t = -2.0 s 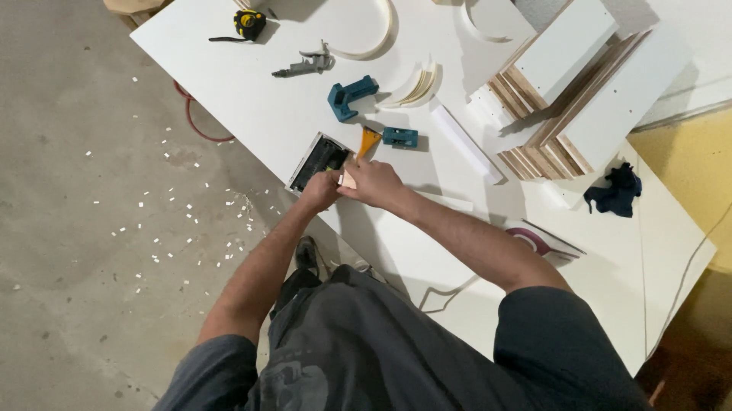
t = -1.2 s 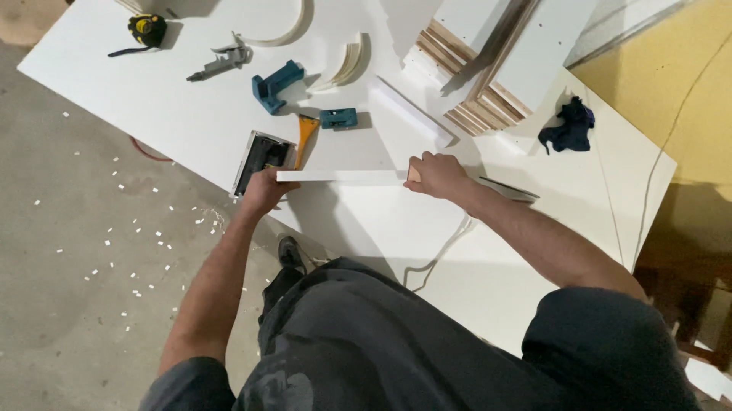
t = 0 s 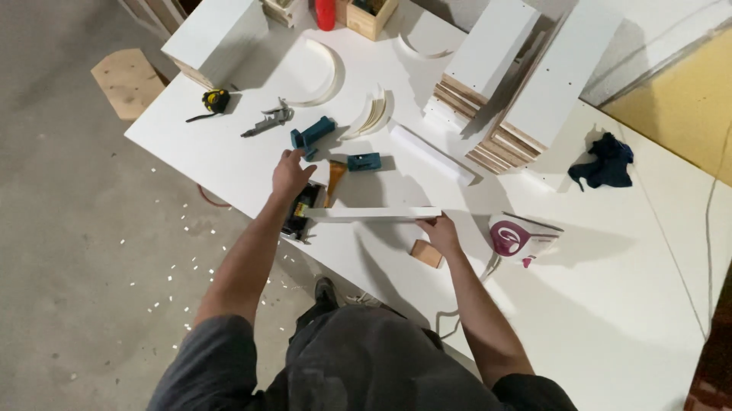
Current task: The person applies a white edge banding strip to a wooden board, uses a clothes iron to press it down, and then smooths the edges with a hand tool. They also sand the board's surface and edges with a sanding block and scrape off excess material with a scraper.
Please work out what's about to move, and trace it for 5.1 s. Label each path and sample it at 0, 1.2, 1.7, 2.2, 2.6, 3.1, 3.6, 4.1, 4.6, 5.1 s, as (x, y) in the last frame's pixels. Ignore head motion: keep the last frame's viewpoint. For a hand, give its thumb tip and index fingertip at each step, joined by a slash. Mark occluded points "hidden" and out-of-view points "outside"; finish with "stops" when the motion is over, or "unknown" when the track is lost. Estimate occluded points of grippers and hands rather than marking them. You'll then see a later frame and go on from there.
white board with drilled holes: (373, 213) (350, 215) (386, 216) (389, 216) (356, 214) (356, 214) (356, 214) (356, 214) (356, 214) (366, 215)
large teal banding end cutter: (310, 136) (415, 173) (423, 181) (430, 200) (432, 209) (433, 209) (450, 196) (275, 290) (293, 243) (312, 227)
left hand: (315, 168)/(304, 155) (431, 195)/(416, 192) (422, 193)/(410, 187) (429, 216)/(420, 200) (421, 219)/(413, 204) (422, 216)/(414, 205) (429, 224)/(421, 174) (290, 303)/(289, 309) (318, 252)/(308, 250) (299, 229)/(295, 229)
right hand: (414, 220)/(426, 218) (392, 222)/(410, 193) (420, 217)/(430, 207) (421, 214)/(428, 218) (435, 215)/(435, 214) (436, 210)/(436, 211) (464, 189)/(462, 194) (293, 266)/(301, 250) (310, 258)/(311, 248) (330, 244)/(327, 205)

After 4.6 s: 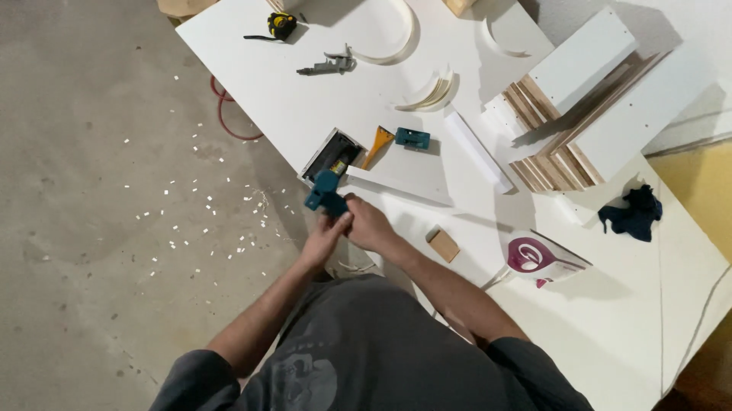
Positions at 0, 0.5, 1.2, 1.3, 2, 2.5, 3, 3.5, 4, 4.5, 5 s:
white board with drilled holes: (399, 187) (414, 190) (416, 195) (417, 196) (419, 194) (419, 194) (420, 195) (397, 192) (452, 203) (448, 259) (377, 253)
large teal banding end cutter: (327, 195) (349, 185) (351, 180) (351, 178) (352, 171) (348, 170) (274, 206) (232, 172) (348, 85) (369, 72) (361, 67)
left hand: (354, 212)/(338, 207) (341, 183)/(330, 182) (350, 181)/(332, 179) (351, 179)/(331, 176) (354, 171)/(338, 169) (364, 155)/(347, 163) (268, 205)/(264, 199) (237, 175)/(213, 171) (359, 97)/(331, 69) (374, 102)/(364, 44) (400, 157)/(422, 138)
right hand: (342, 216)/(344, 206) (361, 208)/(372, 168) (357, 201)/(370, 172) (356, 200)/(371, 170) (357, 188)/(371, 178) (359, 188)/(369, 175) (361, 172)/(366, 172) (402, 196)/(402, 184) (457, 223)/(465, 236) (445, 276)/(443, 280) (376, 268)/(371, 272)

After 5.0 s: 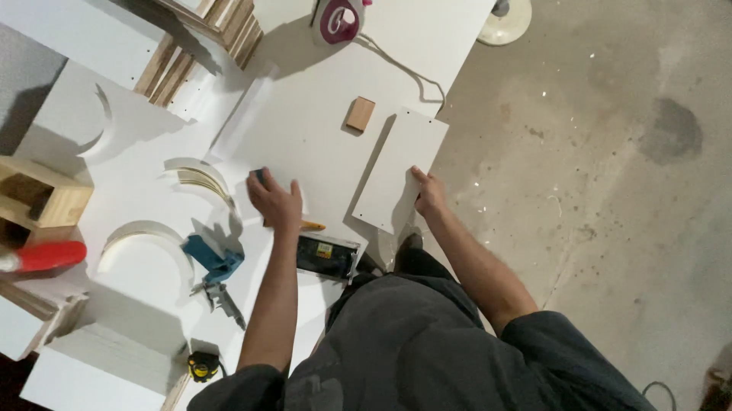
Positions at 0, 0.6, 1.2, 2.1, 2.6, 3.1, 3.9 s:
small teal edge trimmer: (260, 178) (333, 195) (418, 229) (391, 245) (401, 226) (441, 148) (463, 196)
left hand: (292, 184)/(264, 170) (350, 200)/(332, 180) (397, 194)/(395, 178) (410, 179)/(396, 149) (409, 177)/(399, 149) (409, 179)/(406, 153) (408, 175)/(406, 153)
right hand: (411, 166)/(414, 168) (406, 166)/(409, 168) (424, 225)/(429, 209) (392, 239)/(404, 226) (403, 216)/(414, 205) (446, 139)/(452, 132) (462, 190)/(473, 181)

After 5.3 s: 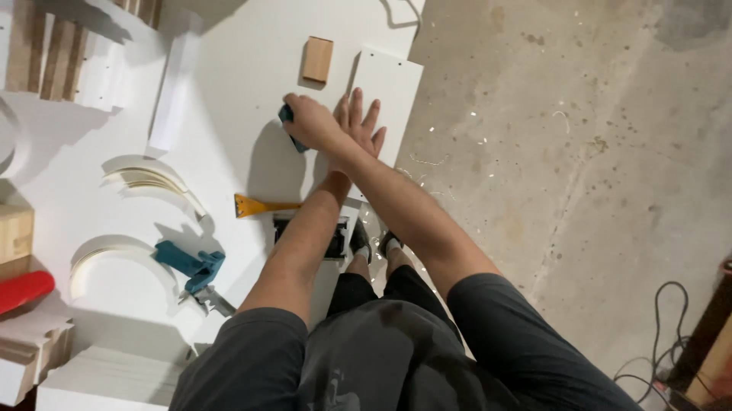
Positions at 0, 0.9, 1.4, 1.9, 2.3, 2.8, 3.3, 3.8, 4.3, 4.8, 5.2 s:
black hand sander: (332, 240) (335, 262) (388, 223) (419, 113) (419, 105) (420, 97) (413, 118) (400, 168) (389, 198) (417, 94) (417, 93)
left hand: (385, 131)/(378, 104) (389, 128)/(381, 104) (388, 128)/(376, 98) (387, 128)/(376, 99) (384, 126)/(378, 100) (381, 126)/(377, 102) (379, 122)/(378, 102) (375, 121)/(375, 104) (374, 119)/(373, 102) (373, 118)/(374, 101) (369, 118)/(370, 104)
right hand: (285, 125)/(284, 102) (335, 272)/(333, 252) (397, 212)/(399, 211) (421, 100)/(425, 102) (426, 88)/(428, 94) (428, 78)/(431, 93) (418, 104)/(426, 114) (402, 156)/(411, 159) (389, 196)/(399, 201) (422, 80)/(426, 91) (420, 77)/(426, 86)

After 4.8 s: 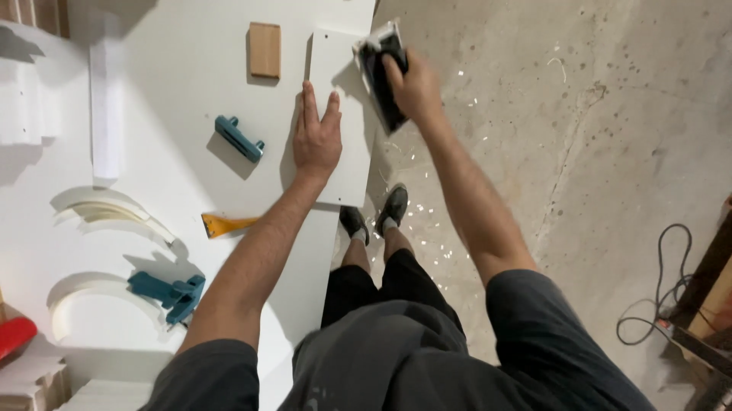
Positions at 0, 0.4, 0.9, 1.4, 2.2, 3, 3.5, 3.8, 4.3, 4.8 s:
black hand sander: (383, 78) (382, 79) (330, 265) (313, 279) stops
yellow scraper: (226, 224) (226, 224) (226, 224) (208, 233) (366, 236) (366, 190) (380, 117) (382, 76) (384, 70) (443, 62)
left hand: (338, 111)/(335, 92) (333, 112)/(332, 95) (326, 114)/(328, 94) (342, 134)/(326, 96) stops
right hand: (388, 59)/(395, 70) (384, 57)/(394, 66) (318, 278)/(334, 268) (260, 266)/(264, 272) (365, 241)/(361, 248) (367, 195)/(363, 204) (381, 120)/(376, 126) (386, 78)/(381, 84) (387, 71)/(384, 77) (420, 68)/(420, 72)

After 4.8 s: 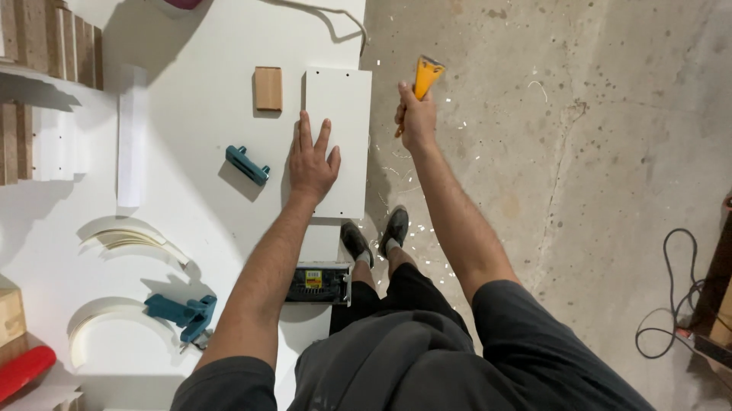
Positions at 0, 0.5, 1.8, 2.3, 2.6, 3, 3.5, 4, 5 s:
black hand sander: (316, 283) (316, 283) (316, 283) (302, 289) (336, 293) (323, 282) (340, 262) (318, 291) (374, 133)
yellow scraper: (424, 80) (401, 50) (314, 243) (312, 256) (310, 265) (333, 222) (324, 223) (303, 260) (295, 250)
right hand: (403, 84)/(404, 88) (382, 60)/(385, 64) (327, 264)/(328, 249) (296, 311)/(289, 271) (340, 300)/(339, 282) (323, 295)/(323, 280) (338, 268)/(340, 256) (313, 297)/(311, 281) (373, 116)/(379, 113)

